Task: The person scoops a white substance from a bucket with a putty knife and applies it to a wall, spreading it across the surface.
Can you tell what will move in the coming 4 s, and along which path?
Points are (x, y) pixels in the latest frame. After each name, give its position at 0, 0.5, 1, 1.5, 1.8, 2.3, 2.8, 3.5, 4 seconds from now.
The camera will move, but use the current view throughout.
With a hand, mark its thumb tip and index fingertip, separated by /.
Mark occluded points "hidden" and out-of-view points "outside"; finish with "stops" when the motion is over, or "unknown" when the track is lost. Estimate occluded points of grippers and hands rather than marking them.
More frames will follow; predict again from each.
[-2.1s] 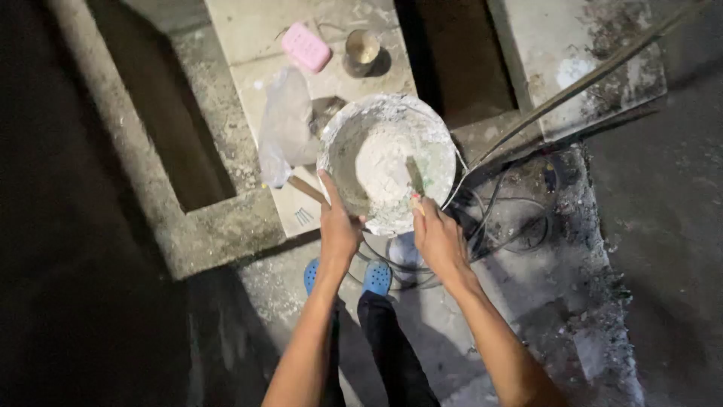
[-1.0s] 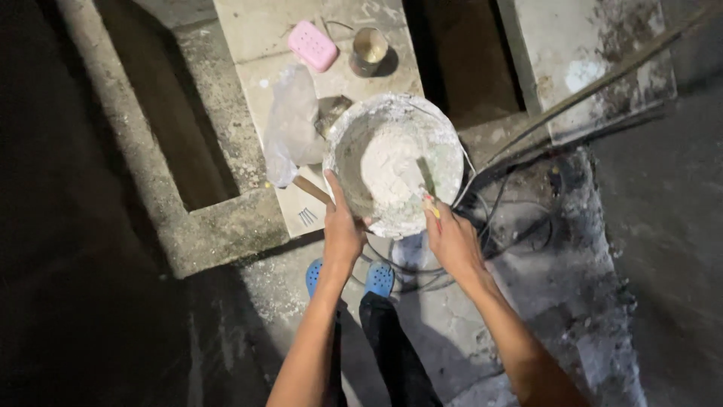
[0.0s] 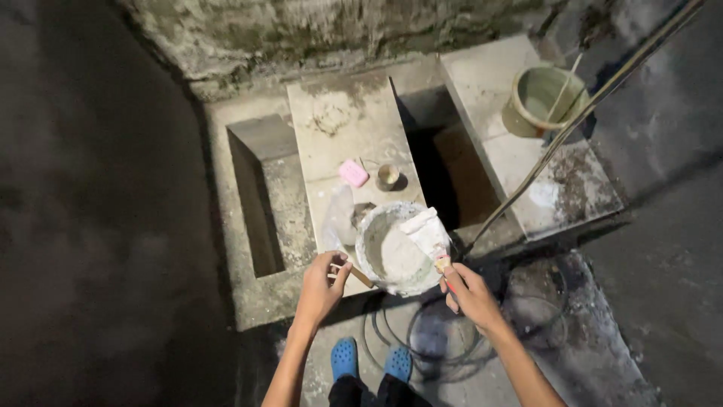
putty knife with red and black handle: (437, 253) (448, 237) (422, 199) (351, 108) (298, 58) (169, 8) outside outside outside
left hand: (349, 266)/(343, 257) (356, 234)/(348, 222) (324, 199)/(317, 190) (219, 112)/(212, 102) (145, 63)/(137, 55) outside outside outside outside
right hand: (448, 269)/(440, 280) (460, 253)/(451, 263) (435, 215)/(427, 225) (362, 123)/(356, 132) (315, 72)/(308, 80) (189, 16)/(184, 28) outside/(49, 7) outside outside

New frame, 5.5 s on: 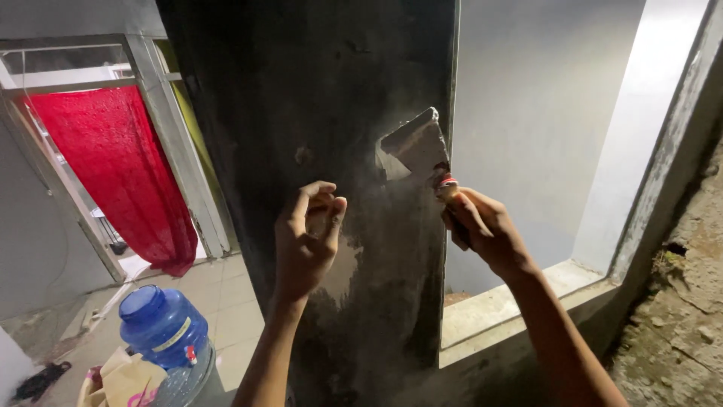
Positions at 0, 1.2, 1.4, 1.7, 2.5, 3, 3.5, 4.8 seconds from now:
putty knife with red and black handle: (436, 170) (428, 170) (417, 191) (424, 212) (413, 211) (434, 179) (425, 189) (423, 213)
right hand: (459, 196)/(442, 209) (455, 209)/(439, 159) (439, 236)/(432, 189) (443, 258)/(438, 209) (423, 246)/(426, 207) (446, 204)/(433, 193) (439, 211)/(426, 225) (446, 254)/(436, 202)

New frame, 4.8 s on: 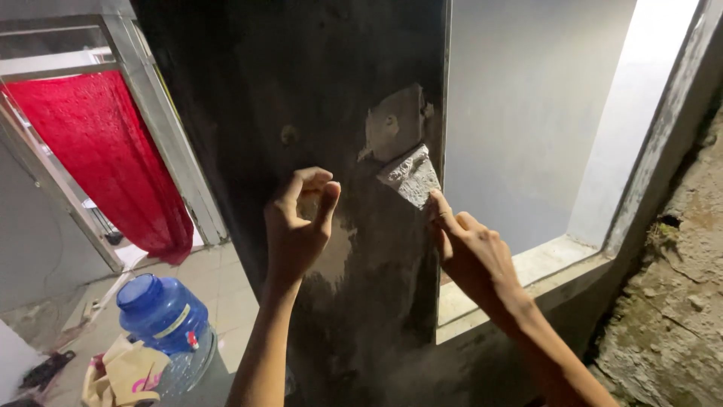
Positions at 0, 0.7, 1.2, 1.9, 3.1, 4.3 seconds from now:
putty knife with red and black handle: (425, 194) (419, 162) (435, 156) (410, 184) (406, 175) (417, 198)
right hand: (448, 235)/(438, 182) (421, 207)/(432, 165) (440, 206)/(453, 157) (423, 225)/(420, 184) (440, 222)/(423, 169) (437, 249)/(435, 195)

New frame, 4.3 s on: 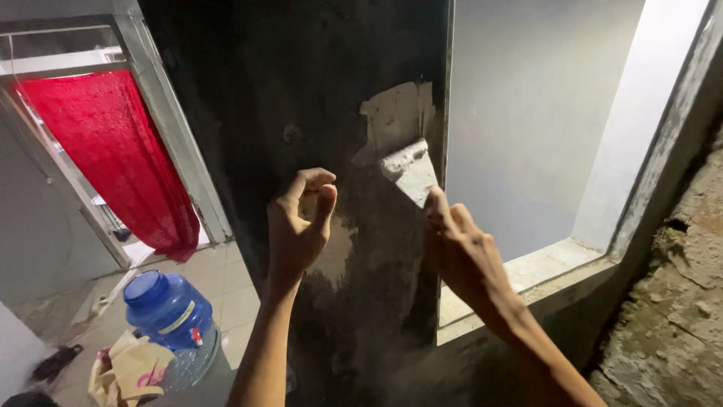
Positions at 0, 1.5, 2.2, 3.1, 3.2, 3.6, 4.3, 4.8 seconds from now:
putty knife with red and black handle: (424, 191) (427, 170) (403, 164) (395, 153) (392, 154) (398, 201) (399, 144) (405, 195)
left hand: (336, 185)/(332, 178) (377, 174)/(368, 156) (343, 170)/(342, 160) (333, 181)/(332, 175) (337, 183)/(336, 176) (337, 186)/(338, 182) (326, 193)/(328, 190) (321, 190)/(326, 186)
right hand: (444, 243)/(442, 188) (439, 217)/(439, 173) (424, 215)/(418, 164) (410, 163)/(400, 181) (403, 165)/(393, 181) (411, 212)/(401, 230) (426, 189)/(407, 150) (432, 246)/(425, 201)

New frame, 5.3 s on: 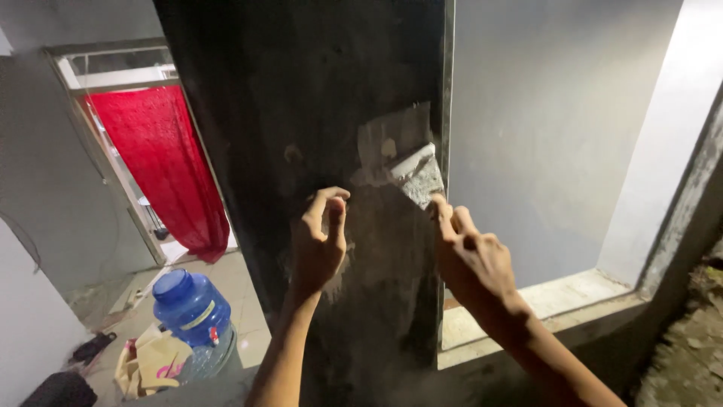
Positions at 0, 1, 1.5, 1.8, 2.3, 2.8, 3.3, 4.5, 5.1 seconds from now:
putty knife with red and black handle: (429, 196) (402, 192) (429, 172) (418, 168) (430, 193) (414, 211) (435, 160) (381, 175) (390, 214)
left hand: (341, 197)/(347, 194) (334, 194)/(345, 194) (332, 188)/(347, 195) (344, 180)/(354, 189) (341, 182)/(353, 192) (331, 191)/(344, 197) (332, 193)/(348, 201) (304, 186)/(318, 187) (296, 186)/(315, 188)
right hand: (468, 234)/(453, 205) (417, 247)/(416, 202) (443, 215)/(442, 176) (442, 217)/(434, 166) (455, 243)/(447, 190) (440, 262)/(431, 208) (456, 209)/(450, 161) (393, 229)/(393, 180) (429, 266)/(404, 225)

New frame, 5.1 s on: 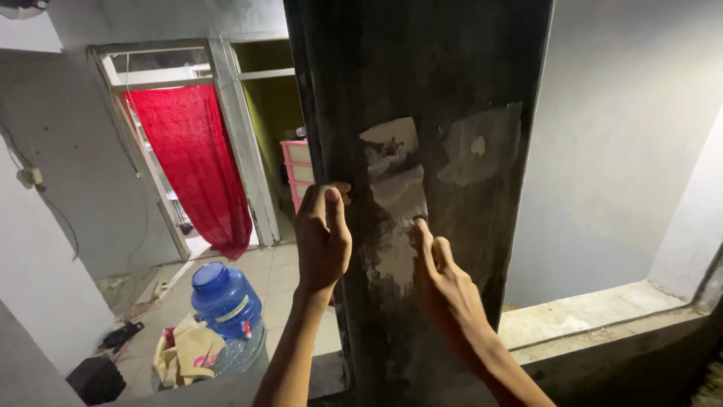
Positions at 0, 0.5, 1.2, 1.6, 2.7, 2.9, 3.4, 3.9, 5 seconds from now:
putty knife with red and black handle: (412, 216) (422, 151) (425, 211) (411, 177) (430, 175) (419, 173) (422, 189) (452, 189) (463, 180)
left hand: (330, 189)/(345, 190) (332, 185)/(349, 187) (326, 188)/(342, 188) (327, 184)/(344, 186) (332, 186)/(350, 187) (332, 185)/(350, 187) (335, 181)/(351, 182) (342, 184)/(357, 184) (346, 184)/(364, 185)
right hand: (449, 267)/(426, 227) (441, 218)/(438, 150) (443, 250)/(442, 213) (421, 190)/(415, 210) (436, 235)/(448, 177) (424, 229)/(430, 179) (432, 247)/(435, 202) (459, 240)/(461, 196) (478, 218)/(473, 183)

